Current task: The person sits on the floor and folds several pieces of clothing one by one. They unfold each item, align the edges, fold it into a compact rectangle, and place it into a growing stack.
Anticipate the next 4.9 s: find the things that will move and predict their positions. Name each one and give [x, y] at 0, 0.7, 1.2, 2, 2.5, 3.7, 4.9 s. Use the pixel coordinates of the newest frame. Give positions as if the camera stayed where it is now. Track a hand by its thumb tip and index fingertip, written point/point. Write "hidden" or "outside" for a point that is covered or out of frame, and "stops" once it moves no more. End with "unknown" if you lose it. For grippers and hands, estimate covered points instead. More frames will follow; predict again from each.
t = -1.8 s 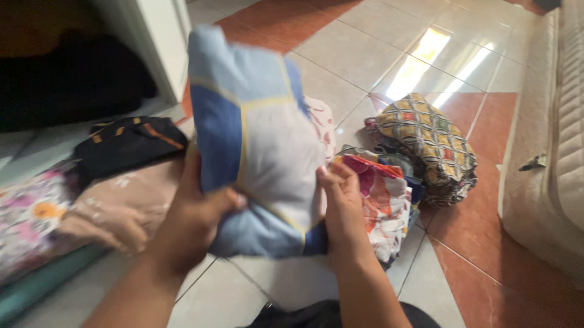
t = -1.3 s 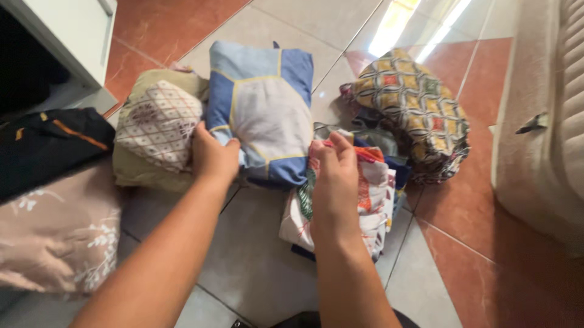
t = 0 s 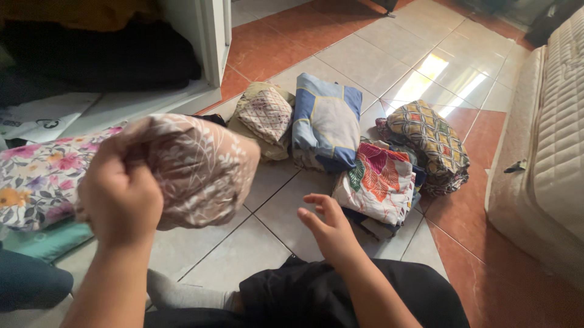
tan sheet with white leaf print: [182, 171] [267, 212] [254, 224] [236, 214] [232, 212] [234, 214] [229, 208]
left hand: [132, 149]/[140, 139] [223, 217]/[205, 213] [255, 236]/[239, 205] [191, 202]/[192, 201] [198, 202]/[196, 201] [205, 227]/[194, 213] [240, 240]/[234, 217]
right hand: [302, 213]/[307, 201] [306, 200]/[300, 192] [282, 205]/[299, 198] [275, 219]/[314, 198] [247, 261]/[264, 215] [304, 218]/[327, 197] [271, 245]/[275, 236]

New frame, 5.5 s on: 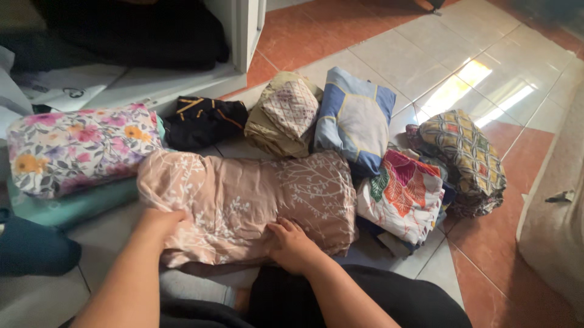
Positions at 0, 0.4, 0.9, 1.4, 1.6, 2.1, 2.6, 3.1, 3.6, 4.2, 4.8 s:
tan sheet with white leaf print: [248, 205] [286, 200] [286, 206] [275, 207] [279, 203] [273, 189] [263, 198] [262, 195] [270, 209] [271, 209] [253, 171]
left hand: [188, 205]/[161, 203] [276, 238]/[264, 206] [234, 204]/[224, 204] [262, 208]/[261, 219] [266, 197]/[270, 217] [278, 209]/[286, 207] [284, 211]/[269, 172] [248, 183]/[224, 179] [259, 185]/[238, 196] [266, 199]/[244, 172] [236, 194]/[244, 188]
right hand: [270, 253]/[269, 224] [272, 245]/[266, 224] [278, 229]/[289, 210] [264, 236]/[258, 228] [267, 238]/[267, 232] [284, 197]/[283, 191] [287, 208]/[297, 211] [279, 197]/[298, 177] [297, 188]/[302, 196] [278, 195]/[292, 173] [300, 210]/[284, 213]

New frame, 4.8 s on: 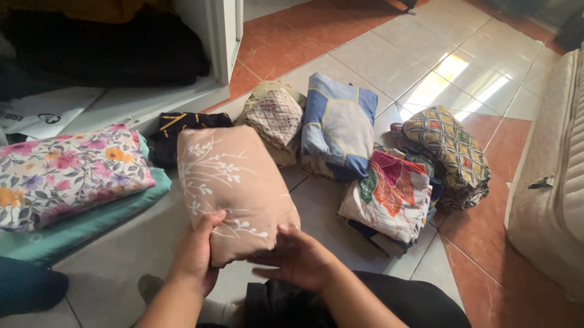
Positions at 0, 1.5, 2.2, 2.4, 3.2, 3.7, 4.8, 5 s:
tan sheet with white leaf print: [235, 191] [355, 120] stops
black cloth with gold lines: [178, 129] [178, 129] [214, 141] [216, 155] [262, 237] [259, 235] [251, 224] [250, 214]
left hand: [220, 216]/[229, 208] [262, 218]/[261, 212] [197, 153]/[195, 160] [202, 157]/[199, 160] [272, 252]/[273, 237] [235, 221]/[247, 223] [218, 225]/[210, 228] [200, 207]/[192, 209]
right hand: [286, 225]/[272, 229] [357, 172]/[347, 179] [317, 182]/[308, 186] [303, 193]/[296, 196] [284, 244]/[272, 243] [283, 223]/[282, 220] [286, 222]/[289, 219] [299, 211]/[300, 209]

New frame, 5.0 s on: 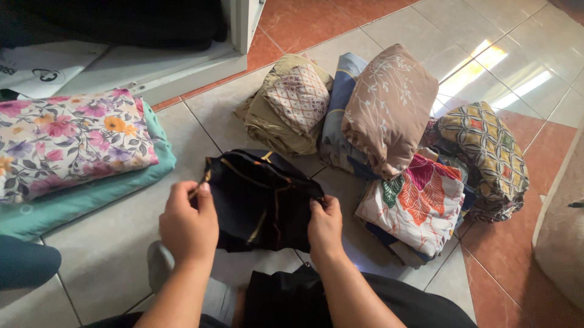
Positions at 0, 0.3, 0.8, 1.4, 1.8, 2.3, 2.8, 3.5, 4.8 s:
black cloth with gold lines: [261, 200] [237, 193] [232, 214] [265, 224] [244, 230] [253, 208] [247, 211] stops
left hand: [205, 187]/[196, 188] [140, 167]/[130, 167] outside [99, 83]/[87, 77] [253, 230]/[229, 192] [256, 213]/[244, 174] [222, 269]/[219, 250] [172, 262]/[177, 249] [150, 222]/[149, 218]
right hand: [313, 199]/[313, 196] [308, 194]/[317, 186] [428, 178]/[437, 164] [435, 130]/[436, 120] [275, 222]/[287, 184] [276, 207]/[291, 175] [282, 281]/[288, 245] [345, 229]/[336, 217] [351, 212]/[355, 212]

